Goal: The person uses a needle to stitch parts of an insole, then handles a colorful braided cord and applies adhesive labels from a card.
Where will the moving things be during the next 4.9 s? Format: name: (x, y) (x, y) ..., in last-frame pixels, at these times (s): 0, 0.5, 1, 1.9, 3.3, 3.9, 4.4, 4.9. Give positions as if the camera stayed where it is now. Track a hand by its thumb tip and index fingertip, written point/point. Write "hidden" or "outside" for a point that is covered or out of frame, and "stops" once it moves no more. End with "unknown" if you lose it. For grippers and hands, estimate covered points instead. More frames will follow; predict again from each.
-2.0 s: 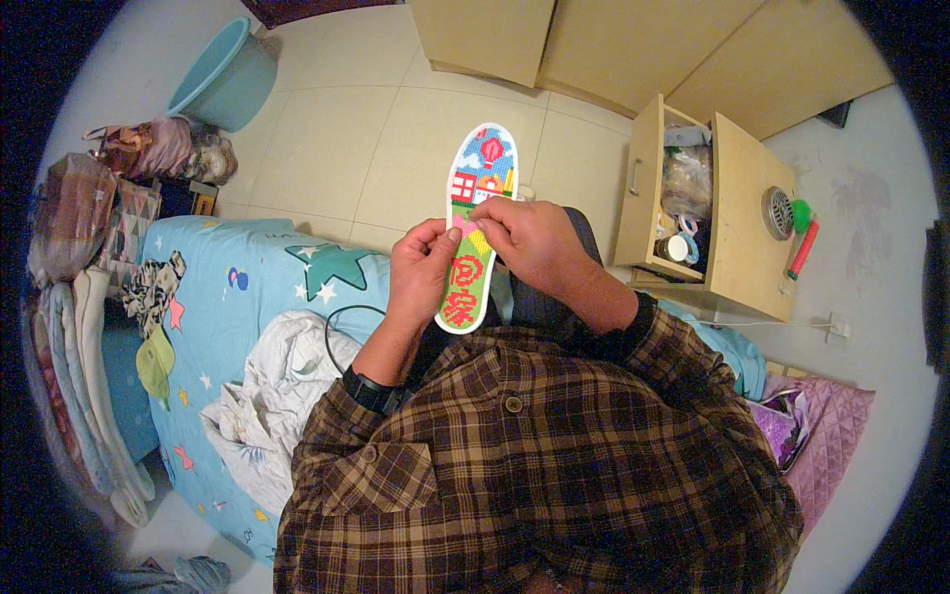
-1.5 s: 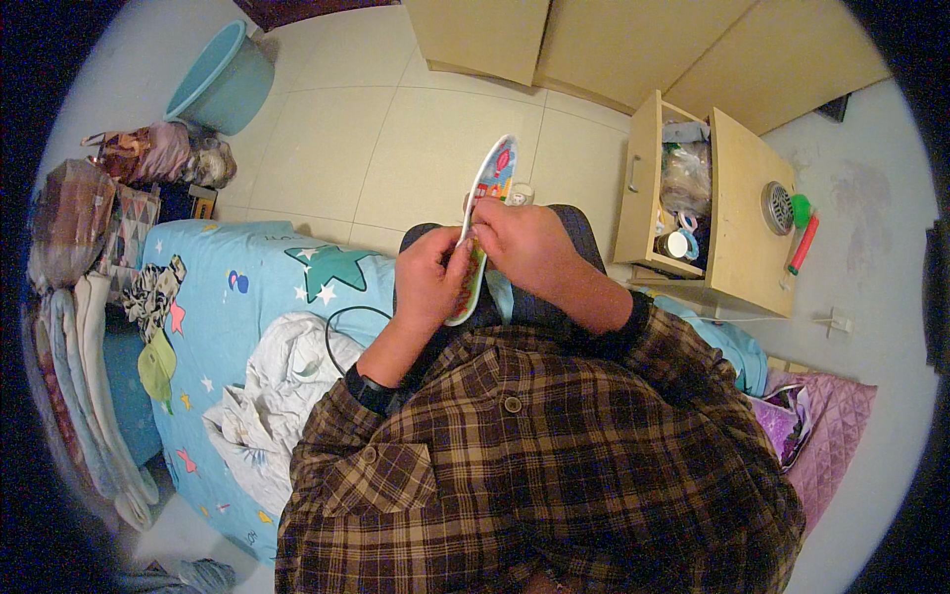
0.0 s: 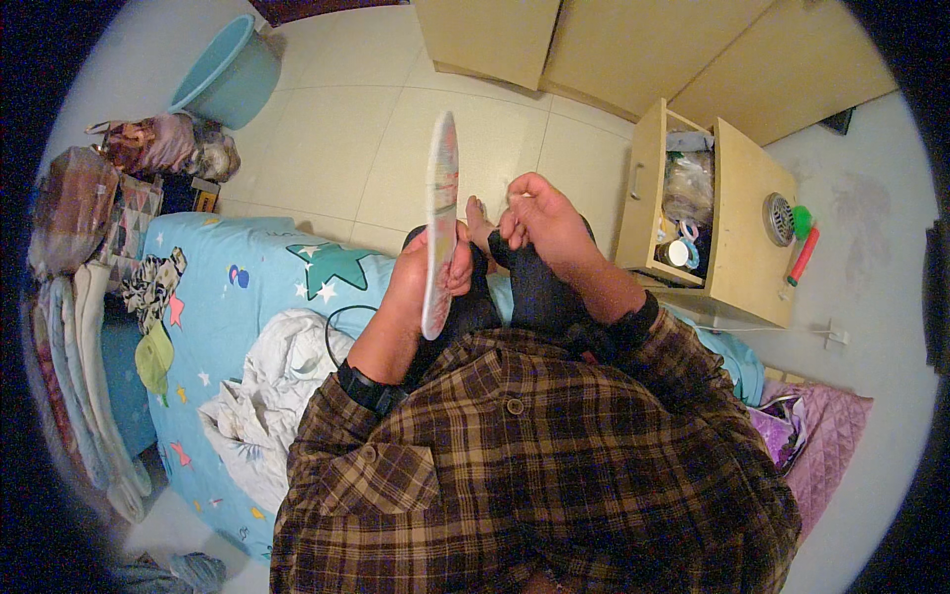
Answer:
colorful embroidered insole: (441, 224) (428, 229) (432, 231) (478, 230) (480, 231) (479, 232) (477, 230) (475, 215)
sewing needle with thread: hidden (458, 227) (459, 227) hidden (476, 222) (476, 224) hidden hidden
left hand: (442, 228)/(465, 235) (431, 231)/(465, 240) (439, 234)/(465, 245) (456, 233)/(462, 239) (462, 232)/(471, 232) (463, 231)/(471, 233) (470, 241)/(466, 234) (449, 229)/(454, 224)
right hand: (510, 197)/(505, 202) (477, 232)/(470, 228) (481, 234)/(474, 230) (533, 186)/(529, 172) (490, 227)/(489, 220) (490, 227)/(489, 221) (486, 230)/(487, 217) (524, 186)/(513, 190)

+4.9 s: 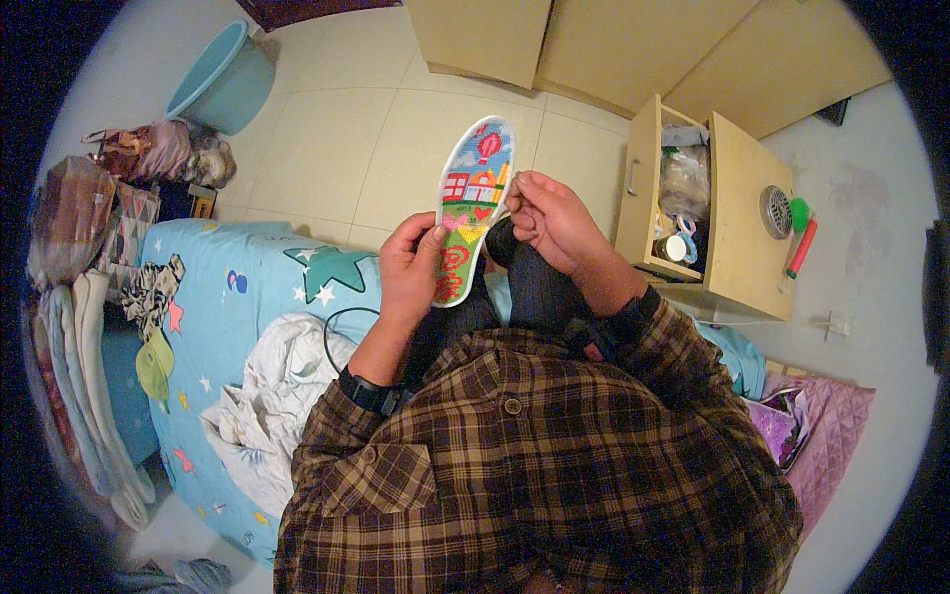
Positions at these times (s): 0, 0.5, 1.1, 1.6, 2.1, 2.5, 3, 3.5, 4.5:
colorful embroidered insole: (471, 215) (520, 255) (445, 224) (424, 230) (430, 230) (485, 235) (484, 235) (474, 228) (476, 230)
sewing needle with thread: hidden hidden hidden (455, 225) (458, 227) (466, 223) (475, 218) (486, 213) (471, 221)
left hand: (445, 229)/(450, 224) (476, 248)/(477, 245) (449, 230)/(465, 238) (434, 229)/(460, 242) (440, 233)/(464, 241) (462, 239)/(473, 242) (464, 235)/(471, 243) (458, 227)/(461, 237) (458, 230)/(468, 224)
right hand: (519, 185)/(508, 189) (506, 234)/(493, 228) (518, 188)/(511, 194) (473, 229)/(467, 226) (478, 231)/(471, 223) (490, 232)/(479, 209) (484, 230)/(483, 217) (491, 218)/(493, 216) (483, 222)/(485, 220)

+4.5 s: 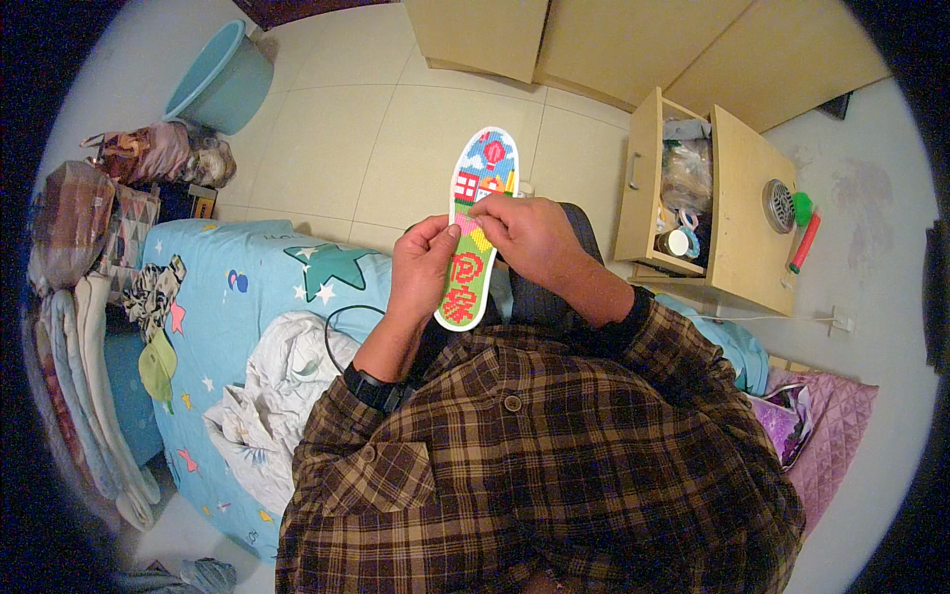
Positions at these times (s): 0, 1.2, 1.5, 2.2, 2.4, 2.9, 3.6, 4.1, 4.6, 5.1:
colorful embroidered insole: (475, 227) (478, 226) (471, 206) (505, 231) (508, 232) (421, 226) (429, 224) (474, 227) (487, 239) (474, 222)
left hand: (456, 227)/(467, 221) (465, 233)/(463, 223) (448, 219)/(454, 213) (476, 237)/(482, 238) (473, 233)/(478, 237) (427, 229)/(456, 233) (437, 233)/(459, 236) (452, 228)/(459, 235) (468, 234)/(473, 245) (458, 223)/(463, 225)
right hand: (482, 220)/(483, 217) (481, 220)/(482, 205) (521, 175)/(515, 170) (534, 172)/(511, 177) (539, 170)/(519, 169) (476, 226)/(470, 225) (479, 229)/(474, 224) (515, 191)/(510, 177) (475, 238)/(471, 225) (484, 219)/(484, 218)

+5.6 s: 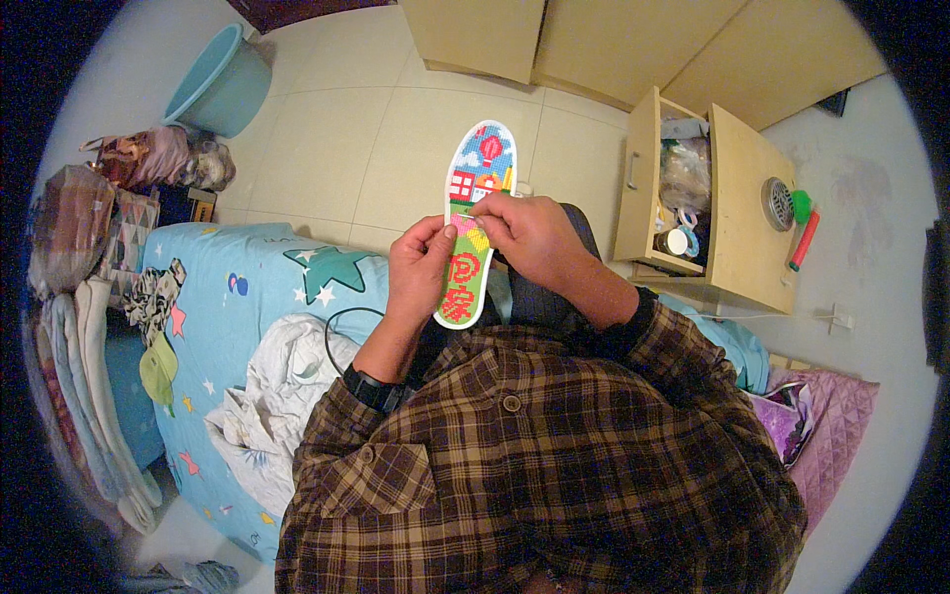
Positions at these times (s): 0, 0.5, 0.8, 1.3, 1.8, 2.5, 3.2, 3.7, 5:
colorful embroidered insole: (472, 224) (471, 223) (479, 229) (482, 218) (520, 250) (424, 226) (416, 234) (446, 231) (472, 234)
sewing needle with thread: (469, 217) (468, 220) hidden hidden hidden (478, 208) (453, 228) (460, 228) (491, 204)
left hand: (454, 228)/(462, 222) (454, 230)/(457, 224) (467, 240)/(463, 231) (451, 231)/(457, 225) (478, 247)/(479, 245) (434, 229)/(459, 234) (423, 230)/(452, 246) (443, 236)/(461, 238) (460, 232)/(462, 247)
right hand: (483, 221)/(486, 218) (481, 224)/(485, 222) (479, 222)/(480, 212) (513, 183)/(505, 190) (513, 218)/(494, 215) (488, 207)/(483, 209) (475, 234)/(469, 231) (483, 233)/(474, 224) (491, 212)/(490, 209)

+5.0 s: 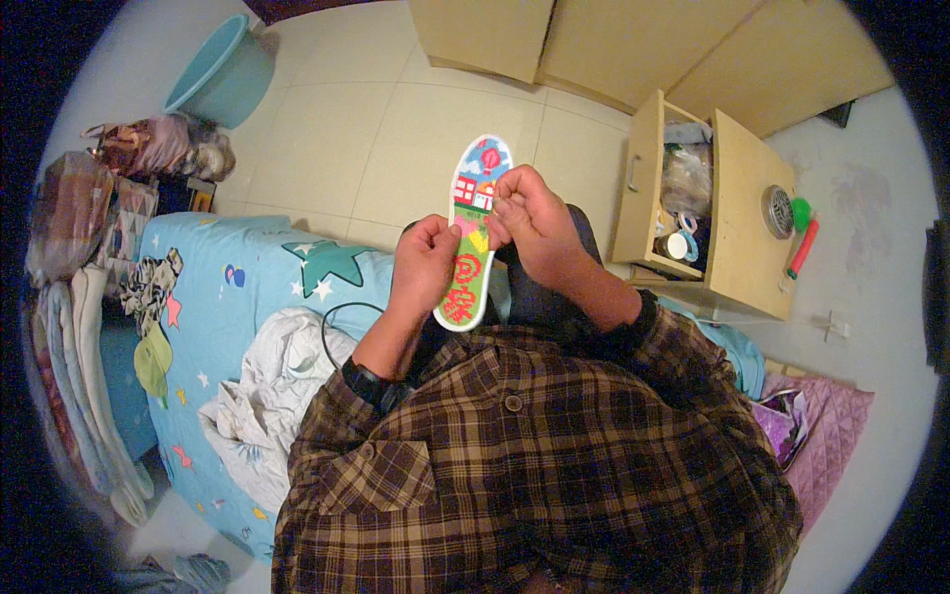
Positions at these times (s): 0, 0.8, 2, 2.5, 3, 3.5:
colorful embroidered insole: (473, 230) (473, 225) (504, 227) (515, 238) (428, 225) (425, 227)
sewing needle with thread: (494, 200) (470, 216) hidden hidden (484, 212) (458, 225)
left hand: (462, 228)/(463, 243) (457, 227)/(464, 222) (469, 237)/(475, 233) (479, 247)/(485, 246) (439, 230)/(466, 236) (434, 228)/(462, 240)
right hand: (494, 209)/(493, 206) (487, 221)/(489, 215) (496, 218)/(483, 207) (540, 185)/(514, 189) (494, 212)/(489, 213) (479, 231)/(474, 228)

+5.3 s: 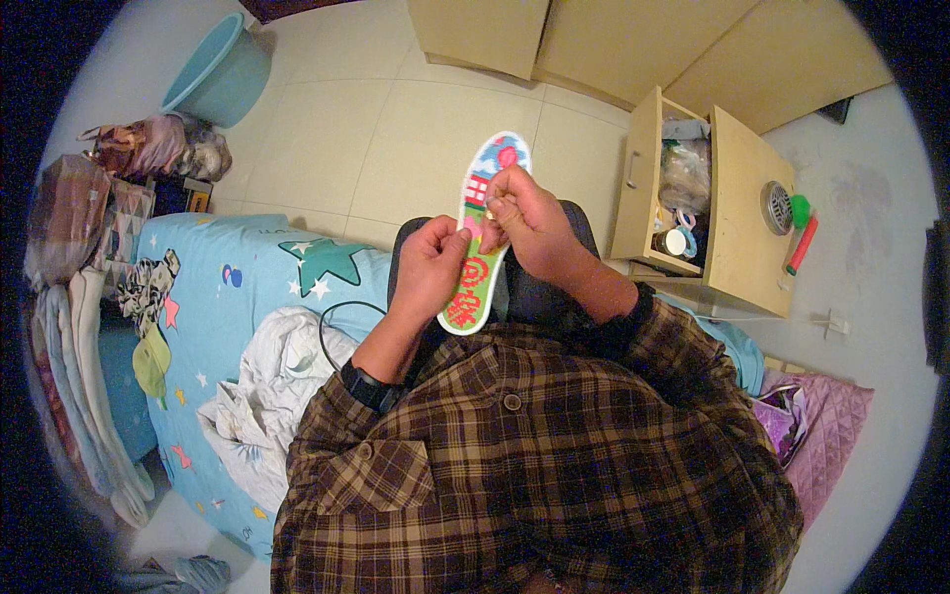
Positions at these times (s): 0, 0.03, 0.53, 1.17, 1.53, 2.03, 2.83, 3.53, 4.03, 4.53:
colorful embroidered insole: (484, 233) (478, 227) (471, 219) (470, 221) (473, 221) (469, 210) (522, 236) (424, 227) stops
sewing needle with thread: (488, 206) (492, 209) (473, 213) (472, 217) (474, 219) hidden hidden (483, 206) (452, 225) (456, 229)
left hand: (467, 231)/(470, 241) (466, 230)/(468, 241) (455, 224)/(462, 214) (455, 229)/(463, 218) (459, 230)/(457, 223) (449, 225)/(454, 221) (480, 242)/(486, 241) (436, 228)/(459, 237) (434, 231)/(459, 243) (436, 232)/(461, 247)
right hand: (488, 211)/(486, 208) (490, 216)/(487, 212) (489, 215)/(489, 214) (487, 220)/(488, 216) (488, 220)/(490, 217) (519, 180)/(519, 172) (529, 187)/(509, 195) (490, 206)/(490, 202) (477, 234)/(471, 225) (476, 234)/(473, 231)

